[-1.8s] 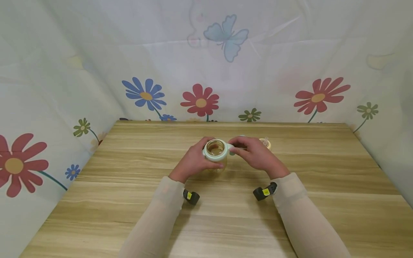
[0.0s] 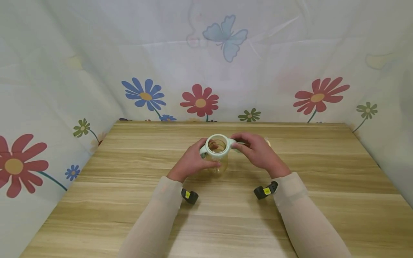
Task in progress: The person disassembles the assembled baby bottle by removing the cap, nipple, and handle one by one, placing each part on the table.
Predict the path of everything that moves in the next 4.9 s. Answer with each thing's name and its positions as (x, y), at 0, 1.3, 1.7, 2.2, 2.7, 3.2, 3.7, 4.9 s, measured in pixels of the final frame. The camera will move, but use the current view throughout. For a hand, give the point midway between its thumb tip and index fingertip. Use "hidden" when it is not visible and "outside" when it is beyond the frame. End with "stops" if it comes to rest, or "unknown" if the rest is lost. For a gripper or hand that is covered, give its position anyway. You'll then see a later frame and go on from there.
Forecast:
mint green bottle handle ring: (218, 145) (220, 139) (222, 136) (223, 133) (224, 132) (226, 129) (227, 127) (229, 130)
right hand: (226, 143) (229, 137) (231, 135) (233, 134) (234, 134) (235, 133) (236, 132) (237, 137)

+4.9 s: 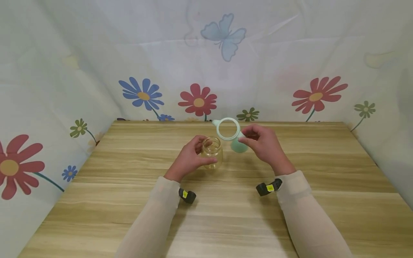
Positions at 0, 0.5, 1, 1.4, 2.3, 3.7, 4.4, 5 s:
mint green bottle handle ring: (228, 130) (228, 131) (228, 135) (229, 137) (232, 139) (234, 141) stops
right hand: (235, 137) (235, 139) (235, 143) (236, 144) (237, 144) (238, 147) stops

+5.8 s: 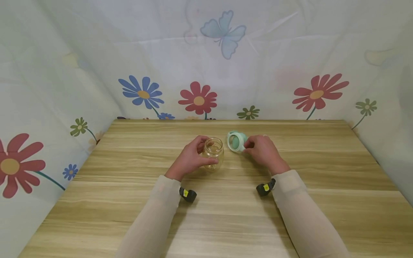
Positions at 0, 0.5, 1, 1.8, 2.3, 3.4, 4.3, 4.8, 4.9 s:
clear amber baby bottle: (214, 152) (214, 153) (214, 153) (213, 151) (211, 150) (204, 145) stops
left hand: (211, 150) (211, 150) (211, 150) (210, 148) (208, 145) (201, 140) stops

